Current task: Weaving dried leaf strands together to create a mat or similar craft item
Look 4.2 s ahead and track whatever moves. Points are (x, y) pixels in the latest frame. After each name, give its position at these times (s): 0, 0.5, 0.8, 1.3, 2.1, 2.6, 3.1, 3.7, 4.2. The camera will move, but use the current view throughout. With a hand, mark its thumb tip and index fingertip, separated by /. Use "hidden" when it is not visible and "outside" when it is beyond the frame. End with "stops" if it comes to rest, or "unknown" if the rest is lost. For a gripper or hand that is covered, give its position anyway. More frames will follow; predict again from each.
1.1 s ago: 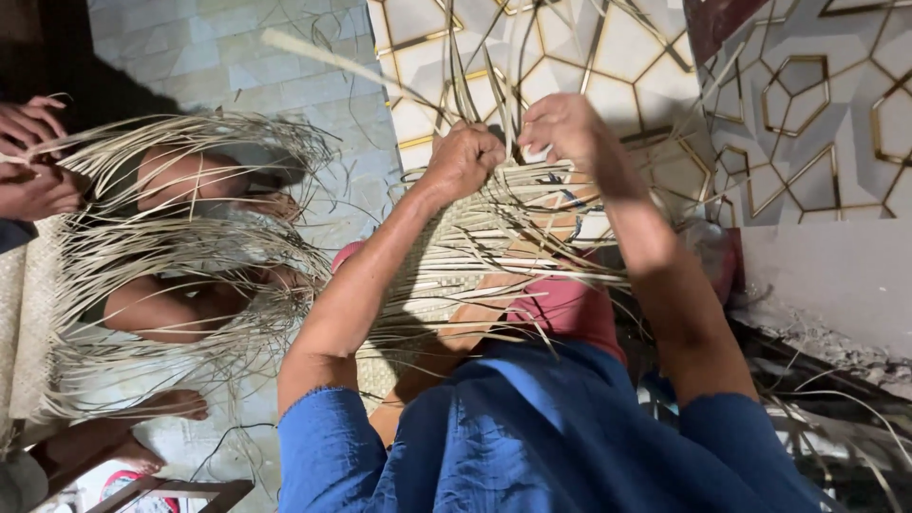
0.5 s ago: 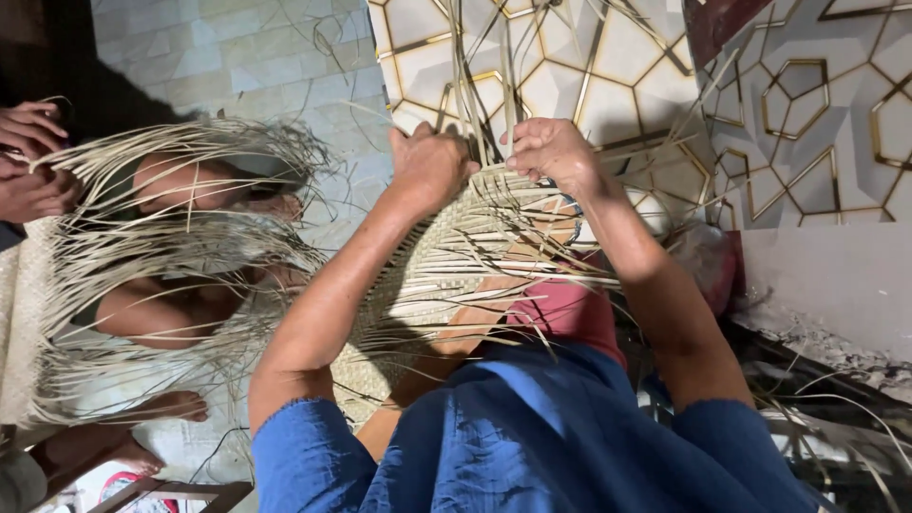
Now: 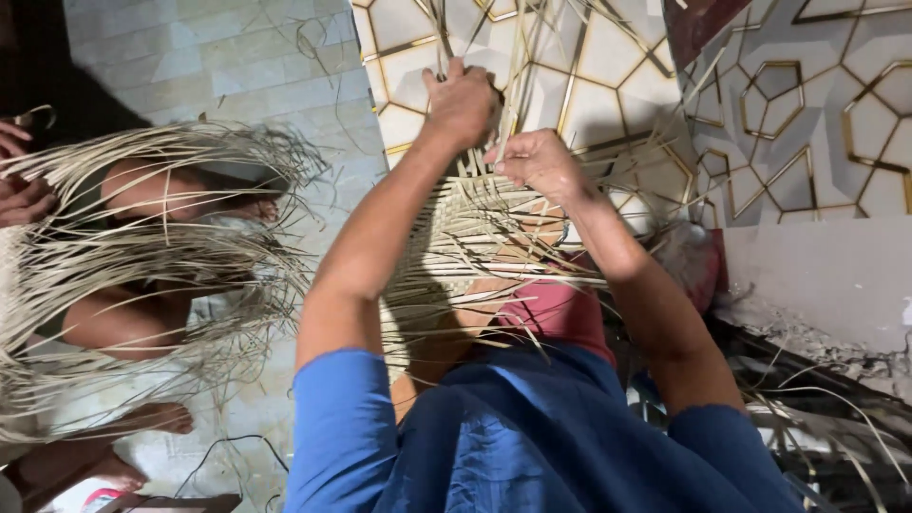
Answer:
partly woven dried leaf mat: (445, 259) (426, 268) (426, 265) (428, 269) (428, 274) (426, 279) (431, 280) (434, 274) (439, 267)
left hand: (488, 135)/(490, 127) (461, 171)/(455, 177) (461, 178)/(461, 176) (458, 181)/(459, 180) (462, 183)/(461, 178) (464, 186)/(460, 177) (469, 184)/(469, 175) (469, 184)/(467, 183) (460, 175)/(462, 185)
right hand: (491, 166)/(485, 159) (493, 166)/(490, 155) (496, 162)/(497, 135) (473, 199)/(474, 172) (472, 182)/(475, 184) (463, 185)/(470, 187) (474, 184)/(479, 184) (515, 180)/(524, 183) (537, 147)/(518, 142)

